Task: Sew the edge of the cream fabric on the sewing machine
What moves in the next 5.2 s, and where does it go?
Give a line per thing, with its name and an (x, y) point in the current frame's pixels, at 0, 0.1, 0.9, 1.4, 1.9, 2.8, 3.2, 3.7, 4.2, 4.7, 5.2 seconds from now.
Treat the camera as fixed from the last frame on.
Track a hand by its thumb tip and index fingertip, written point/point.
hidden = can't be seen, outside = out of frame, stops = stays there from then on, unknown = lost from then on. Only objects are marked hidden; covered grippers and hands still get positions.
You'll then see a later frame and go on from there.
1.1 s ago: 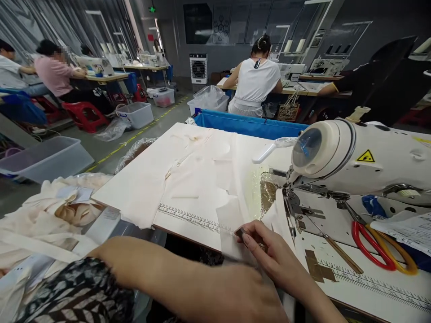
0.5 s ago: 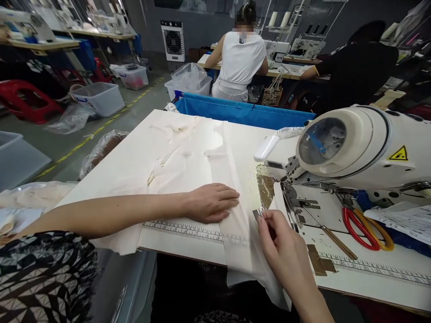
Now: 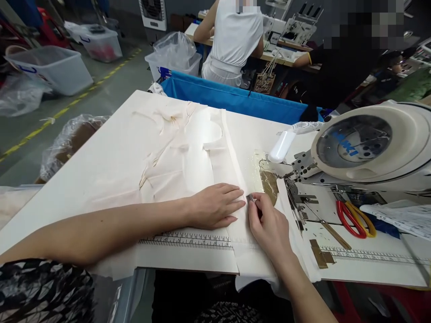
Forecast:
small flat metal tool: (251, 199) (250, 199) (258, 215) (253, 208) (265, 234) (255, 215) (262, 226) (253, 206) (251, 206) (258, 220) (250, 200)
left hand: (237, 220)/(242, 203) (236, 220)/(242, 204) (235, 219)/(243, 205) (233, 224)/(245, 209) (234, 221)/(244, 208) (237, 230)/(247, 216) (237, 220)/(242, 206) (237, 223)/(244, 209) (239, 224)/(244, 208) (240, 220)/(243, 205) (238, 221)/(242, 205)
right hand: (253, 203)/(250, 200) (253, 203)/(249, 199) (263, 218)/(257, 217) (258, 212)/(252, 210) (270, 239)/(263, 236) (261, 222)/(254, 220) (269, 233)/(261, 229) (260, 212)/(254, 208) (257, 213)/(251, 213) (266, 228)/(257, 225) (254, 204)/(248, 201)

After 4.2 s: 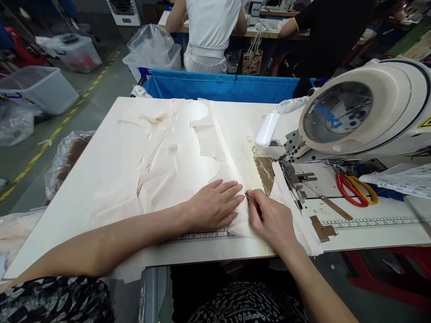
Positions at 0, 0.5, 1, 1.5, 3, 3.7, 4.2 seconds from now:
small flat metal tool: (248, 195) (255, 207) (245, 188) (251, 198) (251, 201) (254, 202) (257, 204)
left hand: (238, 214)/(242, 198) (238, 209)/(240, 195) (236, 211)/(240, 195) (239, 213)/(242, 197) (239, 221)/(246, 205) (239, 223)/(246, 206) (238, 226)/(248, 210)
right hand: (254, 201)/(249, 201) (263, 214)/(255, 212) (250, 192)/(245, 190) (255, 197)/(253, 203) (258, 205)/(250, 201) (261, 206)/(253, 203) (266, 210)/(259, 207)

